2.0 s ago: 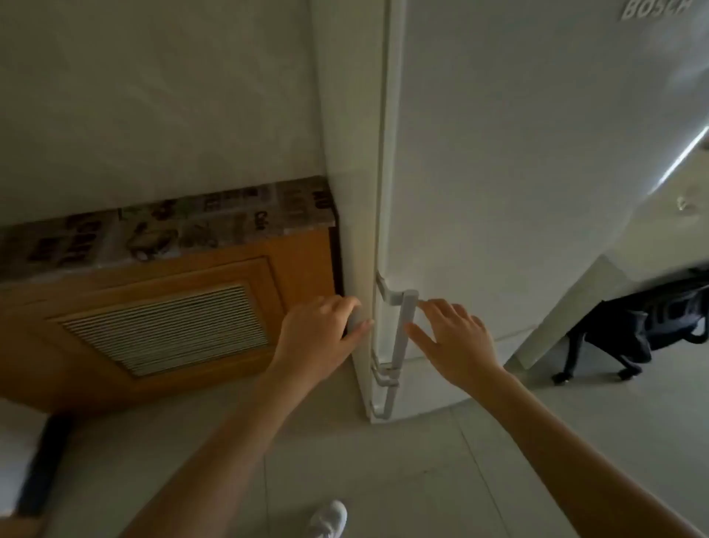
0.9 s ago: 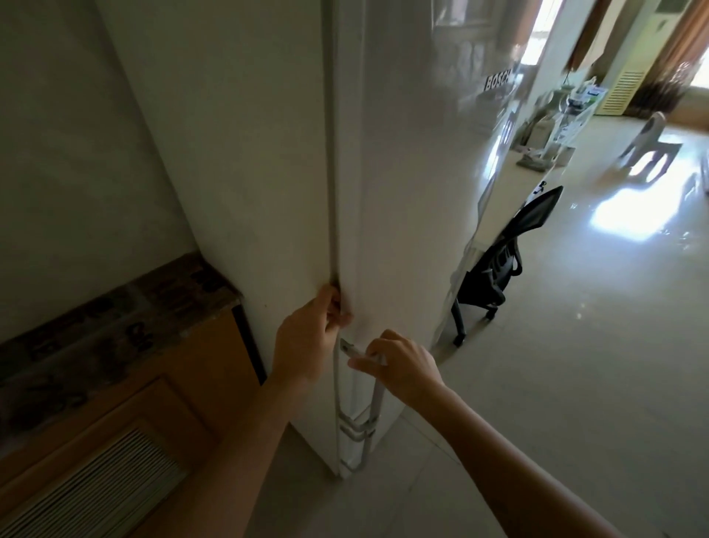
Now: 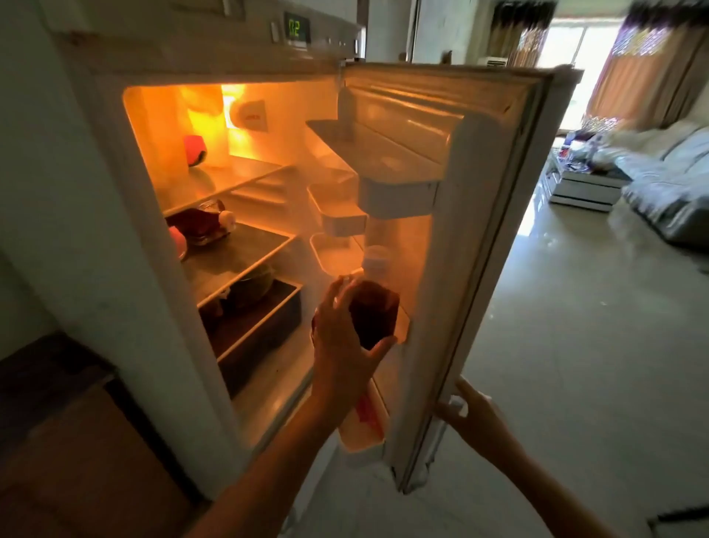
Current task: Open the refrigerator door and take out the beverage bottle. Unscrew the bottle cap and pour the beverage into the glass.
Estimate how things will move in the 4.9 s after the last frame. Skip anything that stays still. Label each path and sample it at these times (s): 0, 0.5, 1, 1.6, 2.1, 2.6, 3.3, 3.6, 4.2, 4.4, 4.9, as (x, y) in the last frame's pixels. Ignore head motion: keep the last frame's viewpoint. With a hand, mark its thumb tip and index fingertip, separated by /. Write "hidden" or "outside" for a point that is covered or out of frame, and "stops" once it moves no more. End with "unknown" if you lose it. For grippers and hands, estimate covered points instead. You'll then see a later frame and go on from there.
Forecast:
white upper refrigerator door: (438, 250) (420, 249) (364, 273) (287, 255) (302, 250) (302, 250) (302, 250) (302, 250) hidden hidden hidden
clear bottle of dark red drink: (372, 308) (370, 307) (248, 315) (126, 364) (276, 368) (504, 353) (543, 249) (533, 224) (472, 188) (460, 176) (430, 168)
white bottle cap: (377, 258) (365, 260) (237, 252) (104, 295) (279, 296) (517, 297) (558, 219) (543, 200) (476, 169) (461, 160) (429, 153)
left hand: (397, 337)/(352, 278) (400, 318)/(350, 265) (293, 330)/(218, 257) (179, 370)/(92, 306) (320, 389)/(262, 309) (540, 374)/(497, 294) (559, 264)/(545, 221) (545, 236)/(534, 202) (484, 194)/(467, 177) (470, 182)/(455, 165) (439, 171)/(423, 158)
right hand: (431, 405)/(435, 371) (438, 397)/(440, 360) (377, 422)/(382, 358) (286, 414)/(278, 356) (331, 391)/(323, 343) (559, 317)/(553, 271) (555, 222)/(551, 211) (541, 199)/(537, 195) (474, 164)/(471, 166) (457, 155)/(457, 158) (428, 155)/(426, 153)

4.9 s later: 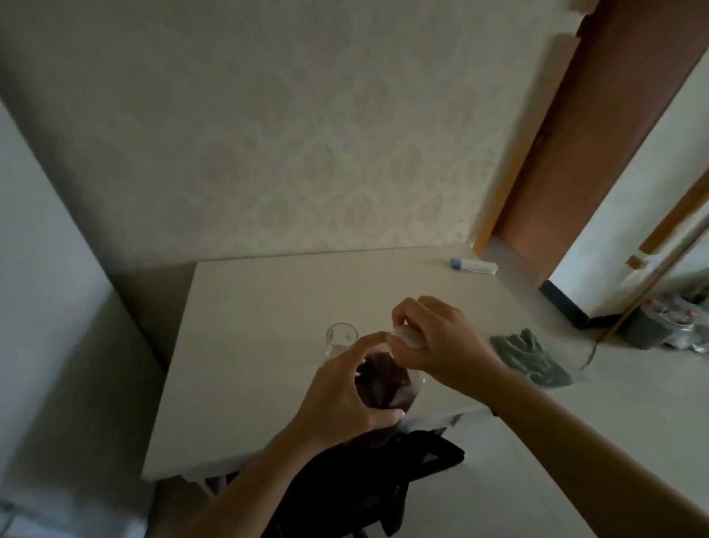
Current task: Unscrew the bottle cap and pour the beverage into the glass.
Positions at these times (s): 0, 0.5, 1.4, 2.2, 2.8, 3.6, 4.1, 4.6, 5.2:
clear bottle of dark red drink: (387, 384) (377, 355) (371, 344) (358, 355) (335, 367) (300, 351) (292, 340) (302, 299) (303, 297)
white bottle cap: (408, 336) (398, 293) (393, 278) (379, 294) (395, 368) hidden hidden (392, 368) (392, 368)
small clear drinking glass: (341, 339) (341, 339) (341, 339) (341, 339) (341, 339) (339, 341) (341, 332) (348, 295) (351, 298)
left hand: (410, 415)/(395, 338) (384, 369)/(377, 307) (383, 357)/(370, 299) (373, 370)/(361, 311) (348, 388)/(335, 337) (317, 367)/(298, 325) (306, 357)/(290, 312) (303, 319)/(313, 267) (301, 307)/(330, 264)
right hand: (383, 344)/(397, 330) (379, 312)/(370, 290) (371, 302)/(360, 277) (374, 309)/(355, 297) (392, 386)/(393, 367) (329, 358)/(341, 319) (332, 348)/(339, 312) (340, 313)/(346, 270) (344, 320)/(345, 273)

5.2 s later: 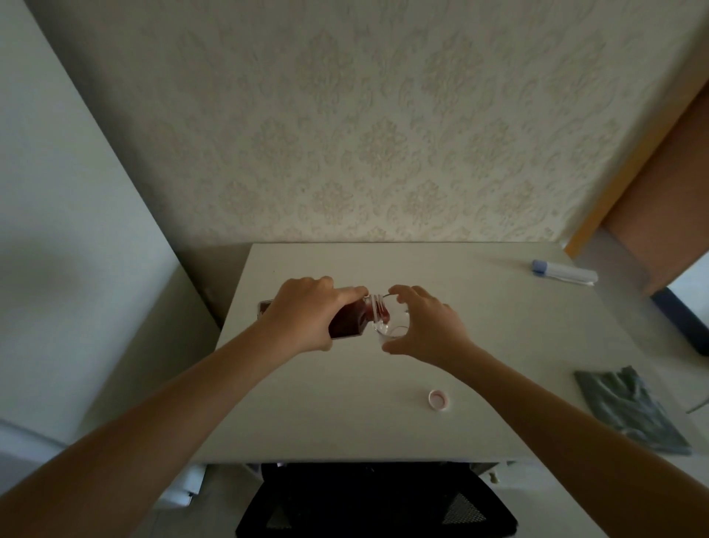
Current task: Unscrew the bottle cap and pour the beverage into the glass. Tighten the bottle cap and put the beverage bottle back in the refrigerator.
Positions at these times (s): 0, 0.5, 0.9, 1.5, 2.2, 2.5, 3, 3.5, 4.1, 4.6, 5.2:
clear bottle of dark red drink: (332, 317) (335, 325) (339, 334) (343, 339) (338, 352) (346, 351) (368, 362) (372, 346) (373, 341) (382, 341) (371, 349)
white bottle cap: (439, 399) (439, 399) (439, 399) (439, 399) (437, 395) (437, 394) (436, 391) (427, 297) (395, 286) (395, 278) (378, 286)
small clear drinking glass: (393, 318) (394, 331) (396, 335) (393, 340) (394, 361) (398, 366) stops
left hand: (330, 329)/(368, 280) (332, 334)/(375, 287) (339, 346)/(373, 294) (360, 359)/(340, 300) (350, 372)/(335, 322) (360, 372)/(346, 322) (380, 386)/(368, 333) (391, 370)/(372, 312) (398, 361)/(374, 288) (407, 358)/(377, 282) (401, 361)/(373, 282)
right hand: (380, 348)/(389, 288) (381, 356)/(389, 297) (379, 356)/(391, 304) (377, 355)/(395, 310) (380, 375)/(394, 337) (389, 391)/(407, 328) (439, 403)/(430, 387) (413, 312)/(422, 295) (394, 301)/(376, 274) (384, 281)/(370, 259) (356, 259)/(373, 255)

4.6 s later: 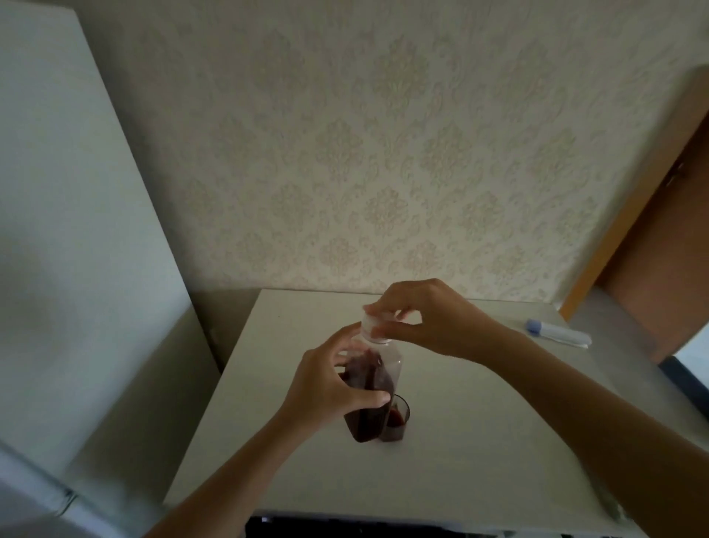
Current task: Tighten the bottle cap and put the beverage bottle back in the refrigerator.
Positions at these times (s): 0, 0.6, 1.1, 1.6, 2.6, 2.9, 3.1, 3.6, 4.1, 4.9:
clear bottle of dark red drink: (371, 384) (362, 389) (339, 392) (311, 348) hidden hidden hidden hidden hidden outside
white bottle cap: (378, 325) (365, 331) (327, 335) (108, 474) hidden hidden hidden hidden hidden outside
left hand: (392, 401)/(370, 330) (386, 402)/(365, 330) (358, 404)/(346, 342) (322, 377)/(298, 303) unknown
right hand: (373, 329)/(364, 309) (350, 308)/(366, 306) (318, 314)/(311, 313) (311, 283)/(321, 290) outside unknown

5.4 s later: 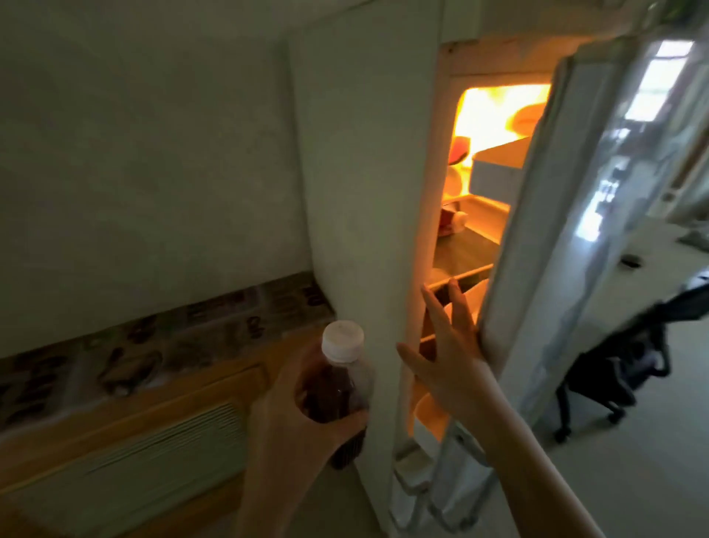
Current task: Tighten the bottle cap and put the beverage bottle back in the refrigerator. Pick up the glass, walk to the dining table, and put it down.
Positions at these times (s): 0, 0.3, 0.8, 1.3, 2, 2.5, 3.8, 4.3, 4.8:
white upper refrigerator door: (565, 261) (615, 285) (697, 318) outside (676, 300) (552, 292) (510, 249) (482, 252) (482, 252)
clear bottle of dark red drink: (336, 399) (395, 336) (531, 301) (559, 332) (544, 328) hidden hidden hidden hidden
white bottle cap: (342, 341) (398, 274) (556, 244) (588, 278) (574, 266) hidden hidden hidden hidden
left hand: (378, 429)/(335, 344) (412, 361)/(394, 280) (548, 320)/(549, 245) (577, 343)/(587, 284) outside/(701, 244) (556, 289)/(521, 218) (449, 245)/(434, 199) (555, 319)/(549, 307) outside
right hand: (398, 343)/(425, 282) (421, 351)/(443, 306) (498, 385)/(499, 338) (530, 409)/(530, 369) (501, 441)/(502, 419) (496, 449)/(499, 423) (432, 395)/(429, 390) (553, 393)/(541, 386) outside

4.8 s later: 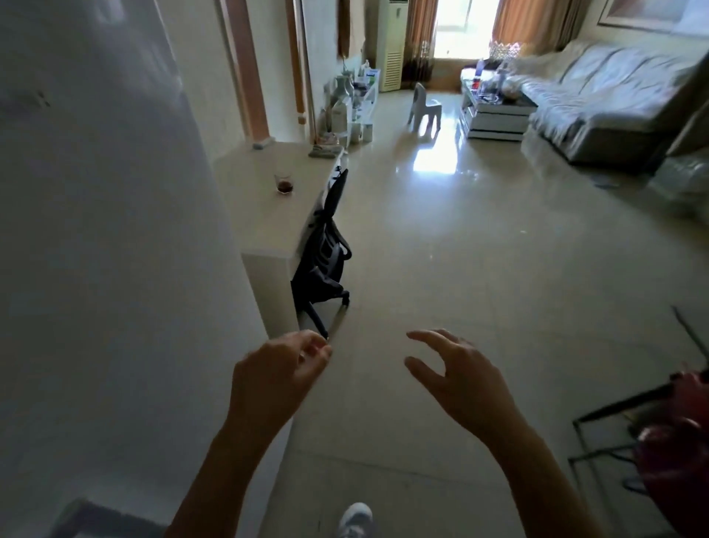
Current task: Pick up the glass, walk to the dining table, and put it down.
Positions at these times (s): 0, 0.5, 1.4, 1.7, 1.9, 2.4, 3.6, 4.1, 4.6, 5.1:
small clear drinking glass: (285, 184) (285, 184) (285, 184) (285, 184) (285, 184) (285, 184) (296, 165) (372, 168) (490, 204) (629, 284)
left hand: (332, 344)/(328, 345) (393, 254)/(390, 251) (379, 157)/(375, 160) (362, 140)/(359, 141) (342, 139)/(337, 139) (317, 163)/(304, 165) (312, 160)/(304, 163) (407, 153)/(408, 167) (526, 182)/(537, 198) (637, 233)/(651, 252)
right hand: (404, 359)/(405, 328) (440, 262)/(447, 240) (403, 151)/(398, 148) (385, 132)/(379, 129) (366, 127)/(358, 124) (317, 145)/(304, 144) (307, 159)/(289, 155) (385, 159)/(373, 160) (495, 190)/(503, 199) (616, 263)/(661, 276)

